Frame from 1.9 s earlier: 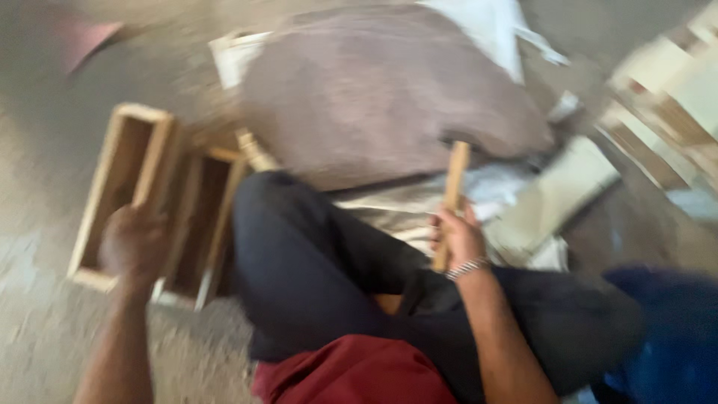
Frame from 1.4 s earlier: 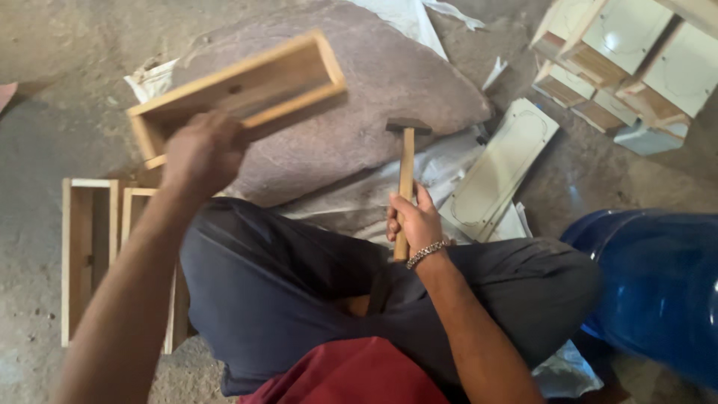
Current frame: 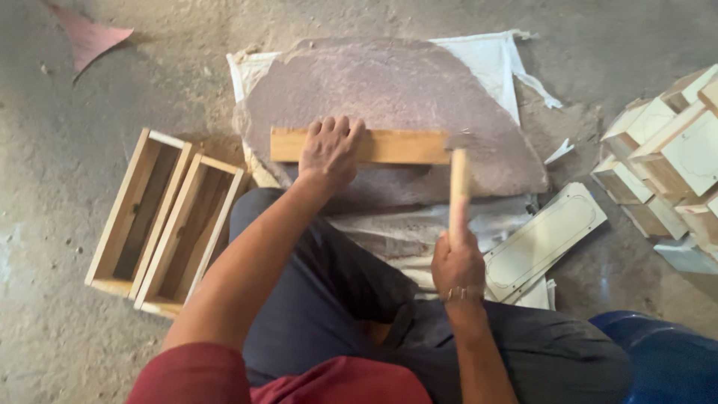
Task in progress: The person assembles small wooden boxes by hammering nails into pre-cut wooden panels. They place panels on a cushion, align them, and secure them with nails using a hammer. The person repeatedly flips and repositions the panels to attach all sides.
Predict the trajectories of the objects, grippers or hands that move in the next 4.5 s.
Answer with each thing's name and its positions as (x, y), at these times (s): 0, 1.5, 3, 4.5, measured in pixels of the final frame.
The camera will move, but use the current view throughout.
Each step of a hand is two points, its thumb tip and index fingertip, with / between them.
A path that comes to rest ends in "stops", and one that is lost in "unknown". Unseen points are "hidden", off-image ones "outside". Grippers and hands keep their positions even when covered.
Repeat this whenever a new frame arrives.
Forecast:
wooden-handled hammer: (459, 191) (438, 199) (454, 194) (435, 188)
wooden box frame: (359, 149) (424, 163) (383, 164) (383, 164)
cream panel with engraved border: (541, 239) (541, 239) (596, 237) (369, 140)
left hand: (348, 153)/(358, 123) (354, 172)/(347, 147) (536, 256)/(524, 210) (405, 246)/(412, 229)
right hand: (453, 229)/(481, 203) (414, 237)/(450, 206) (423, 226)/(436, 221) (612, 268)/(626, 265)

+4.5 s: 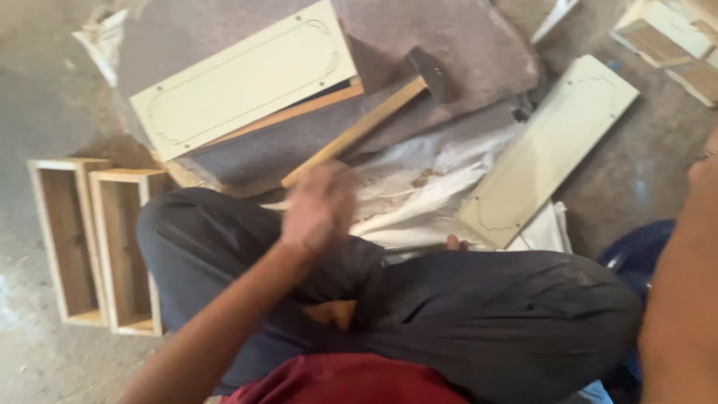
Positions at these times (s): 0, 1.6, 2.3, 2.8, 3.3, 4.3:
small white cardboard nail box: hidden hidden (369, 241) (357, 216) (362, 203) (371, 201)
left hand: (352, 205)/(357, 183) (348, 232)/(345, 227) (389, 199)/(395, 193) (371, 185)/(370, 185) (384, 177)/(354, 170) (397, 214)/(362, 158)

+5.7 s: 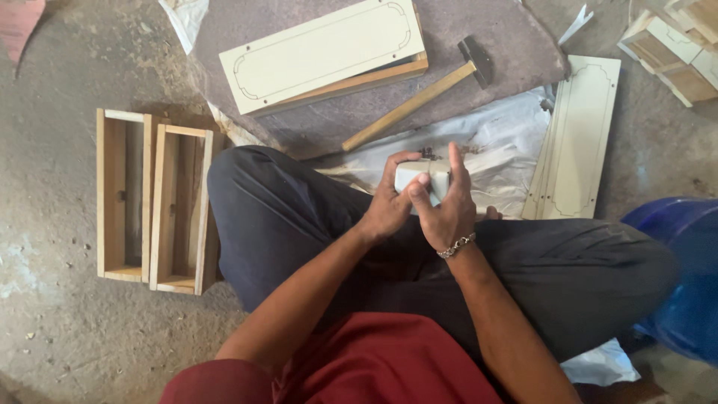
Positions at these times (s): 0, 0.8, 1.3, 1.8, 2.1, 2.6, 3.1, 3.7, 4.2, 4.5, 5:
wooden-handled hammer: (421, 99) (421, 99) (421, 99) (421, 99) (421, 99) (421, 99) (421, 99) (421, 99) (421, 99) (421, 99) (456, 111)
wooden box frame: (339, 85) (339, 85) (339, 85) (322, 87) hidden hidden hidden hidden hidden hidden (323, 90)
cream panel with engraved border: (322, 54) (322, 54) (318, 35) (309, 55) (315, 53) (311, 59) (315, 59) (323, 56) stops
small white cardboard nail box: (423, 181) (646, 142) (662, 162) (646, 168) (661, 174) stops
left hand: (421, 177)/(419, 156) (404, 157)/(388, 103) (314, 105)/outside (306, 114)/(284, 7) (267, 69)/(183, 34) (256, 100)/(187, 50) (223, 108)/(200, 14) (232, 83)/(198, 54) (231, 86)/(227, 76) (214, 71)/(166, 47) (379, 197)/(383, 191)
right hand: (413, 186)/(458, 146) (627, 157)/(678, 112) (635, 177)/(703, 141) (614, 144)/(696, 100) (424, 91)/(457, 21) (391, 90)/outside (404, 82)/outside (383, 76)/(405, 20) (375, 76)/(384, 38) (404, 83)/(430, 66) (414, 128)/(431, 115)

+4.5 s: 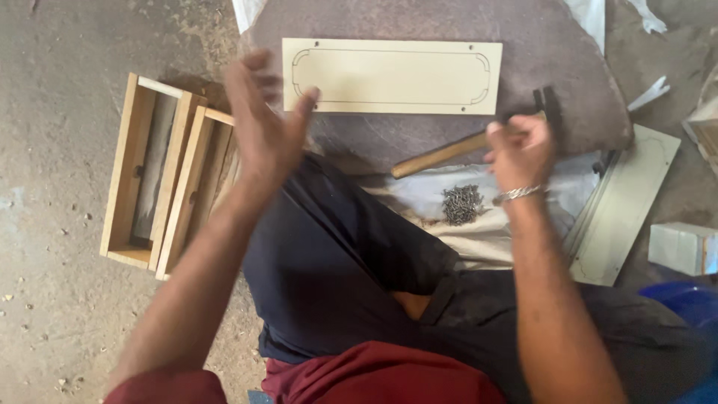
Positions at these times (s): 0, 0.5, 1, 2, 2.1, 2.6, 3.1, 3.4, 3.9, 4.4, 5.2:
wooden-handled hammer: (471, 144) (524, 163) (537, 186) (537, 172) (534, 177) (541, 175) (536, 132) (520, 127) (526, 109) (523, 111) (524, 124)
small metal nail: hidden hidden hidden (524, 33) (526, 31) (524, 28) (507, 34) (499, 35) (495, 37) (496, 34) (508, 40)
left hand: (320, 93)/(278, 59) (427, 230)/(431, 223) (446, 192)/(456, 183) (485, 38)/(491, 28) (492, 37)/(499, 27) (492, 45)/(496, 41) (486, 50)/(493, 46) (482, 52)/(492, 20) (478, 53)/(484, 12) (478, 54)/(484, 6) (467, 44)/outside
right hand: (487, 129)/(513, 115) (487, 176)/(504, 165) (526, 216)/(539, 194) (519, 201)/(533, 188) (517, 201)/(532, 188) (548, 186)/(540, 171) (514, 183)/(557, 147) (504, 171)/(539, 132) (508, 163)/(542, 126) (505, 166)/(540, 128) (507, 172)/(542, 132)

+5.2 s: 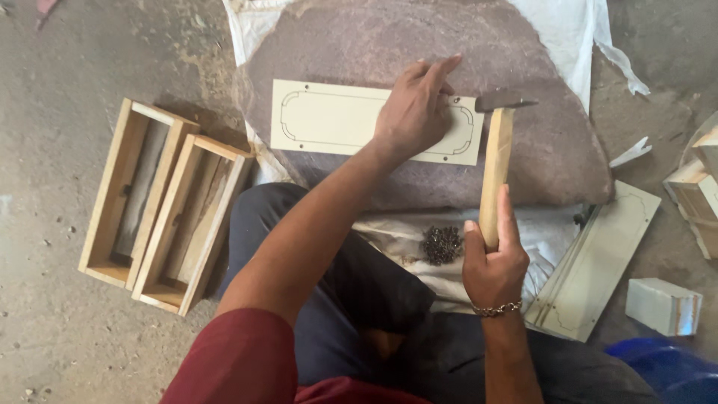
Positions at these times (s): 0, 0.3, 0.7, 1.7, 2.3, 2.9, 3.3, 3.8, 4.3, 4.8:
wooden-handled hammer: (495, 174) (486, 160) (653, 318) (506, 242) (514, 234) (525, 228) (520, 223) (518, 215) (523, 221) (382, 166)
cream panel with engraved border: (377, 122) (376, 120) (377, 117) (387, 123) (408, 123) (423, 106) stops
left hand: (440, 95)/(456, 50) (439, 95)/(448, 55) (439, 96)/(444, 47) (412, 128)/(413, 47) (322, 160)/(355, 67) (446, 245)/(455, 238) (436, 242)/(440, 240) (363, 107)/(372, 108) (329, 77)/(333, 74) (321, 81)/(325, 75)
right hand: (474, 226)/(509, 189) (467, 213)/(502, 175) (477, 218)/(523, 176) (490, 261)/(514, 232) (505, 251)/(515, 225) (514, 241)/(511, 240) (510, 238)/(509, 237) (510, 234)/(508, 231) (475, 259)/(528, 231) (374, 232)/(397, 190)

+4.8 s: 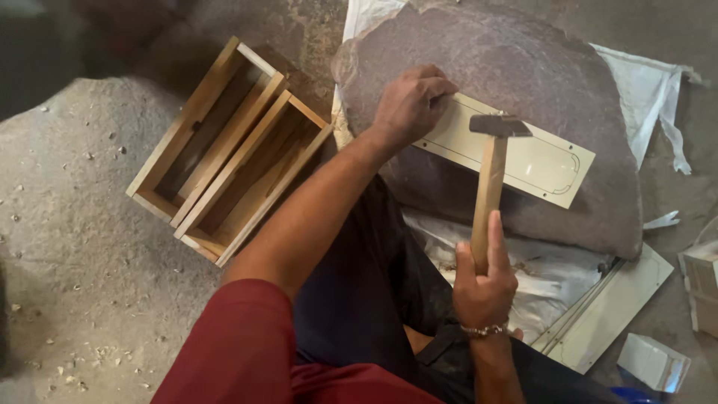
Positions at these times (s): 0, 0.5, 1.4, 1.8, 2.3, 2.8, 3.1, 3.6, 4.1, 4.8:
wooden-handled hammer: (490, 189) (474, 157) (479, 154) (489, 153) (489, 153) (656, 224) (463, 157) (498, 186) (587, 303) (672, 268)
wooden box frame: hidden hidden hidden hidden hidden hidden hidden hidden (455, 165) (491, 140)
cream panel with engraved border: (499, 146) (495, 147) (499, 150) (503, 150) (500, 149) (496, 148) (494, 152) (500, 150) (497, 142) (470, 162)
left hand: (446, 94)/(451, 90) (443, 97)/(449, 64) (444, 97)/(439, 56) (444, 99)/(441, 57) (444, 96)/(439, 53) (429, 89)/(427, 46) (427, 84)/(425, 51) (434, 84)/(428, 49) (496, 176)/(546, 122) (491, 177)/(526, 154)
right hand: (464, 245)/(497, 213) (455, 210)/(486, 174) (460, 211)/(491, 172) (464, 210)/(495, 171) (463, 211)/(494, 172) (527, 225)/(580, 191) (460, 209)/(490, 174) (474, 237)/(507, 208) (543, 319)/(592, 307) (609, 318)/(666, 295)

